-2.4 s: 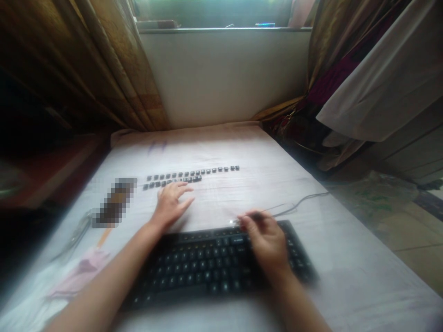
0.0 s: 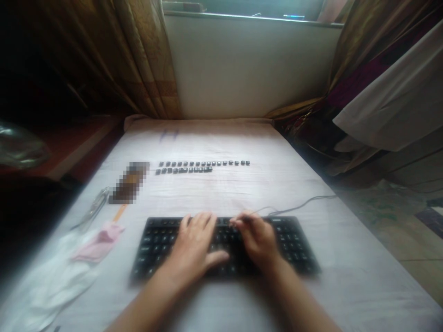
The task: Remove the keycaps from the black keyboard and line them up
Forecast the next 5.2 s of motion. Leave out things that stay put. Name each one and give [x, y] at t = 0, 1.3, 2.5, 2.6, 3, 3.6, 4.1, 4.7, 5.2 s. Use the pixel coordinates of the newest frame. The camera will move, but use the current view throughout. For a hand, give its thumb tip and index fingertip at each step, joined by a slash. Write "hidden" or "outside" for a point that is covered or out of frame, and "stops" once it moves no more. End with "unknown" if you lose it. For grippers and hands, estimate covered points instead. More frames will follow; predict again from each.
wire keycap puller: [248, 219] [266, 211] [270, 211] [269, 211] [270, 211] [271, 210] [272, 210] [260, 217] [250, 222]
small black keycap: hidden [211, 204] [214, 182] [214, 182] [218, 172] [216, 166] stops
left hand: [224, 252]/[219, 217] [222, 206]/[221, 205] [212, 185]/[213, 182] [213, 184]/[213, 183] [217, 174]/[216, 175] [215, 169]/[215, 169] [206, 180]/[206, 179] [217, 244]/[213, 213] [222, 259]/[218, 216]
right hand: [240, 220]/[236, 220] [259, 212]/[257, 211] [263, 212]/[260, 211] [262, 212]/[260, 211] [263, 212]/[260, 210] [264, 210]/[261, 209] [265, 210]/[263, 208] [247, 219]/[245, 220] [241, 225]/[237, 227]

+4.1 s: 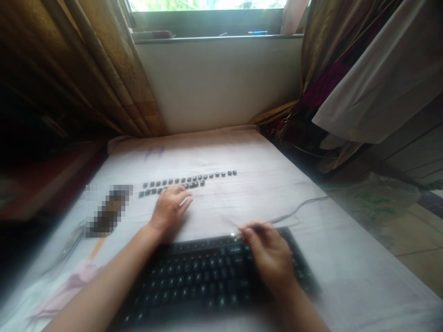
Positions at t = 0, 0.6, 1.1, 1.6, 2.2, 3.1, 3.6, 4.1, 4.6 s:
wire keycap puller: [255, 229] [243, 237] [234, 244] [231, 245] [246, 234] [293, 220] [288, 218] [278, 218] [275, 219]
small black keycap: hidden hidden hidden hidden hidden [214, 220] [210, 214] [208, 182] [207, 180]
left hand: [190, 199]/[191, 197] [205, 272]/[198, 235] [212, 290]/[204, 238] [225, 275]/[217, 238] [223, 257]/[223, 240] [212, 226]/[216, 221] [210, 214]/[210, 214] [207, 185]/[208, 183] [207, 184]/[207, 181]
right hand: [248, 229]/[246, 228] [230, 241]/[228, 243] [225, 250]/[221, 252] [225, 249]/[220, 251] [235, 239]/[234, 239] [280, 215]/[282, 214] [274, 215]/[276, 214] [268, 216]/[270, 215] [265, 219]/[267, 217]

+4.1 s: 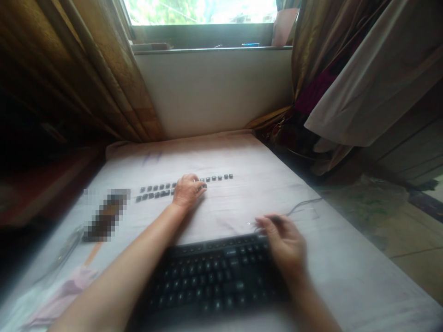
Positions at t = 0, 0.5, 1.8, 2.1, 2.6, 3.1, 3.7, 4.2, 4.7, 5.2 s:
wire keycap puller: [271, 220] [269, 221] [262, 224] [251, 232] [250, 246] [249, 247] [250, 252] [243, 254] [241, 256] [245, 256]
left hand: [204, 189]/[204, 187] [204, 188]/[204, 185] [193, 229]/[196, 221] [188, 273]/[184, 244] [200, 304]/[191, 257] [203, 308]/[193, 264] [203, 309]/[198, 267] [203, 308]/[198, 267] [204, 309]/[198, 268] [207, 313]/[198, 267]
right hand: [261, 219]/[264, 217] [259, 221]/[261, 220] [250, 225]/[251, 225] [240, 236]/[240, 237] [240, 247]/[241, 247] [238, 243]/[239, 243] [240, 249]/[243, 245] [232, 249]/[234, 244] [232, 253]/[232, 251] [235, 252]/[240, 249]

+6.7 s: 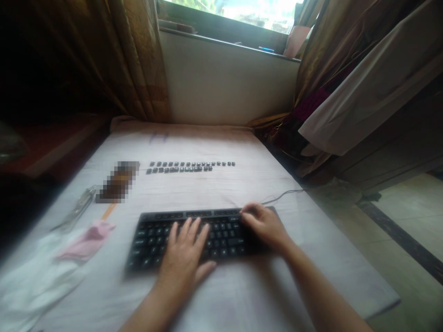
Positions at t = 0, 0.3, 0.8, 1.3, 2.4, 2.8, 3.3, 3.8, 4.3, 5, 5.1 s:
wire keycap puller: [249, 210] [248, 210] [250, 206] [244, 208] [248, 212] [249, 212] [238, 216] [238, 220] [234, 219] [234, 213] [234, 213]
left hand: [210, 258]/[208, 227] [209, 258]/[208, 227] [210, 257]/[208, 227] [210, 257]/[209, 227] [213, 257]/[208, 227] [211, 255]/[208, 225] [210, 230]/[213, 221] [208, 233]/[212, 226] [203, 240]/[208, 232] [197, 235]/[201, 225] [196, 236]/[202, 225]
right hand: [244, 215]/[242, 214] [242, 214]/[238, 215] [242, 213]/[239, 215] [238, 214]/[233, 214] [244, 208]/[245, 211] [243, 209]/[242, 211] [231, 217]/[228, 219] [231, 218]/[228, 219] [228, 219]/[226, 220] [240, 224]/[226, 221] [230, 228]/[220, 220]

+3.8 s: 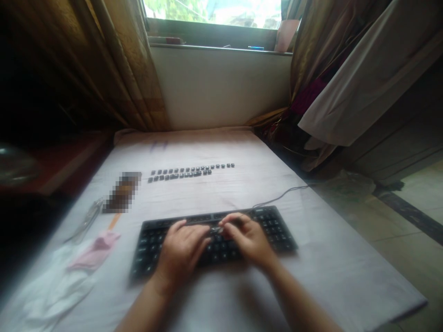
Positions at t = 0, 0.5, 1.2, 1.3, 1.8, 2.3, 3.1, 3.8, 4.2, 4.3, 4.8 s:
wire keycap puller: [234, 222] [229, 222] [232, 215] [232, 215] [232, 215] [232, 215] [232, 215] [232, 215] [234, 217] [234, 217] [256, 196]
wide black keycap: hidden hidden [205, 235] [205, 235] [200, 233] [221, 179] [216, 172] stops
left hand: [205, 237]/[209, 230] [200, 244]/[205, 236] [194, 240]/[199, 229] [194, 240]/[199, 230] [191, 241]/[196, 230] [148, 221]/[151, 213] [139, 217]/[143, 215] stops
right hand: [225, 221]/[224, 222] [223, 223]/[222, 223] [238, 226]/[224, 224] [226, 231]/[215, 223] [205, 236]/[198, 232] [225, 181]/[222, 181] [218, 172]/[217, 172] [231, 186]/[226, 185] [237, 222]/[233, 224] [235, 222]/[236, 226] [251, 206]/[249, 200]

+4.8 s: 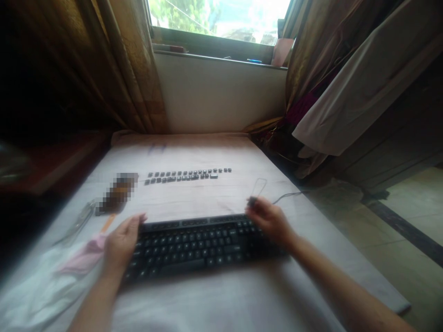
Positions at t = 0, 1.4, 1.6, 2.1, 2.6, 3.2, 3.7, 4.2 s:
wire keycap puller: [253, 201] [251, 213] [246, 214] [250, 216] [249, 214] [261, 207] [259, 211] [234, 221]
left hand: [138, 219]/[142, 217] [138, 218]/[140, 217] [139, 218]/[141, 216] [138, 219]/[140, 216] [138, 218]/[140, 217] [137, 219]/[138, 217] [136, 219]/[138, 217] [201, 241]/[202, 227]
right hand: [247, 211]/[246, 205] [244, 218]/[241, 220] [242, 218]/[240, 222] [243, 218]/[241, 221] [244, 218]/[241, 220] [250, 212]/[249, 214] [248, 215]/[248, 217] [224, 226]/[223, 225]

